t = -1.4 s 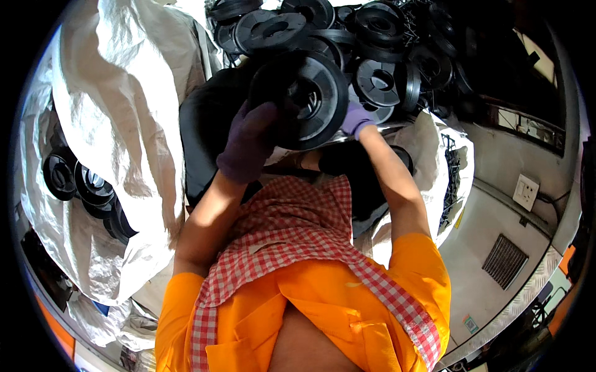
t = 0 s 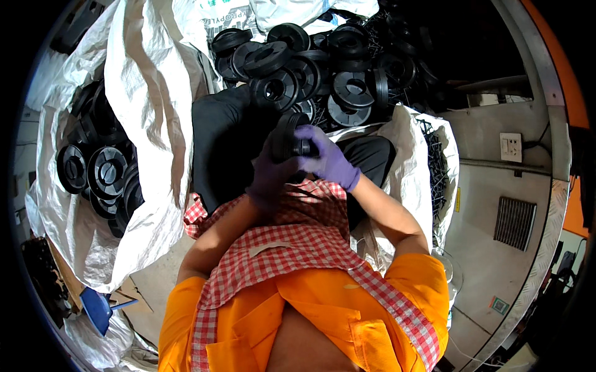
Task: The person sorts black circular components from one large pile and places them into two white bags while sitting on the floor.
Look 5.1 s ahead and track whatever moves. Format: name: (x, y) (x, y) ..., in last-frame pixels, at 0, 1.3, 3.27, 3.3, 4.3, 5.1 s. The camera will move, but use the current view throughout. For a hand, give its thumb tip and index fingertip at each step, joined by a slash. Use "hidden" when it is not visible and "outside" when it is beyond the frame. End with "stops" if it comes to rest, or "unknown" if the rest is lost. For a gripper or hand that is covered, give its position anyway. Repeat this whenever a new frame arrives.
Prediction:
black plastic wheel: (292, 141) (282, 137) (79, 104) stops
black plastic wheel: (378, 88) (378, 88) (373, 84) (370, 84) (319, 175) (293, 155)
left hand: (298, 156)/(292, 131) (292, 163)/(289, 140) (276, 105)/(276, 90) (283, 110)/(282, 96) (322, 188)/(328, 163) (290, 144)/(303, 133)
right hand: (300, 162)/(296, 137) (287, 160)/(287, 134) (363, 99)/(382, 94) (358, 103)/(376, 95) (376, 95)/(379, 99) (307, 170)/(296, 158)

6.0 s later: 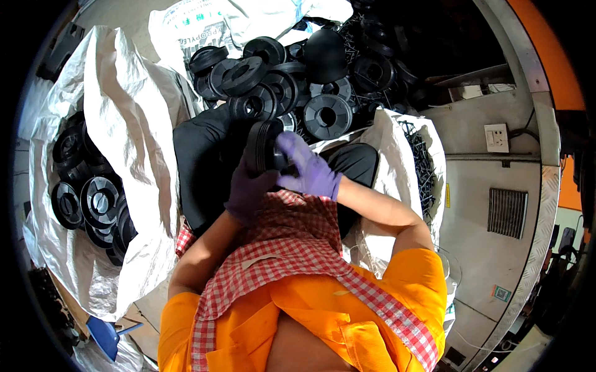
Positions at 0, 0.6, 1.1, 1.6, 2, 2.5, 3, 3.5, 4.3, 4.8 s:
black plastic wheel: (264, 149) (45, 139) (57, 152) (70, 163) stops
black plastic wheel: (327, 117) (327, 118) (285, 139) (279, 143) (278, 133) (271, 122) (265, 149) (269, 183) (267, 146) (67, 135)
black plastic wheel: (324, 117) (324, 117) (324, 117) (324, 117) (324, 117) (324, 117) (324, 117) (324, 117) (324, 117) (289, 122)
left hand: (277, 174)/(265, 144) (234, 128)/(236, 118) (288, 155)/(287, 149) (282, 152)/(285, 149) (280, 150)/(281, 147) (283, 145)/(281, 138) (273, 167)/(275, 143) (271, 180)/(281, 161) (269, 178)/(249, 144) (263, 133)/(264, 126)
right hand: (283, 165)/(281, 149) (335, 120)/(351, 109) (349, 114)/(353, 107) (352, 123)/(355, 123) (357, 118)/(359, 115) (343, 102)/(345, 101) (280, 166)/(287, 145) (289, 191)/(276, 176) (281, 143)/(271, 165) (286, 146)/(293, 129)

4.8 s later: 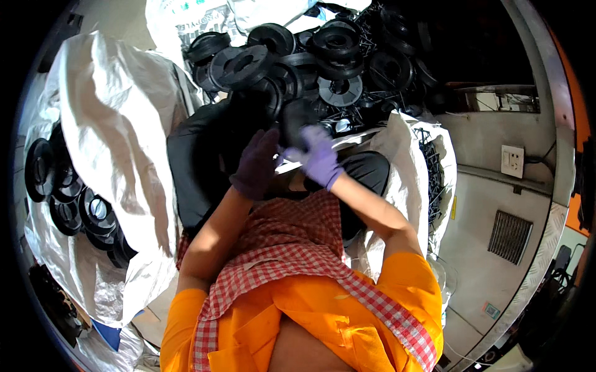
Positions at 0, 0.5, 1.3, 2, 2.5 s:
black plastic wheel: (299, 125) (294, 137) (282, 154) (281, 153) hidden
left hand: (270, 138)/(272, 130) (300, 154)/(294, 136) (288, 176)/(282, 143) (285, 179)/(273, 145) (177, 135)/(159, 115)
right hand: (294, 149)/(302, 131) (369, 107)/(376, 108) (289, 169)/(277, 151) (288, 172)/(281, 156) (334, 125)/(337, 116)

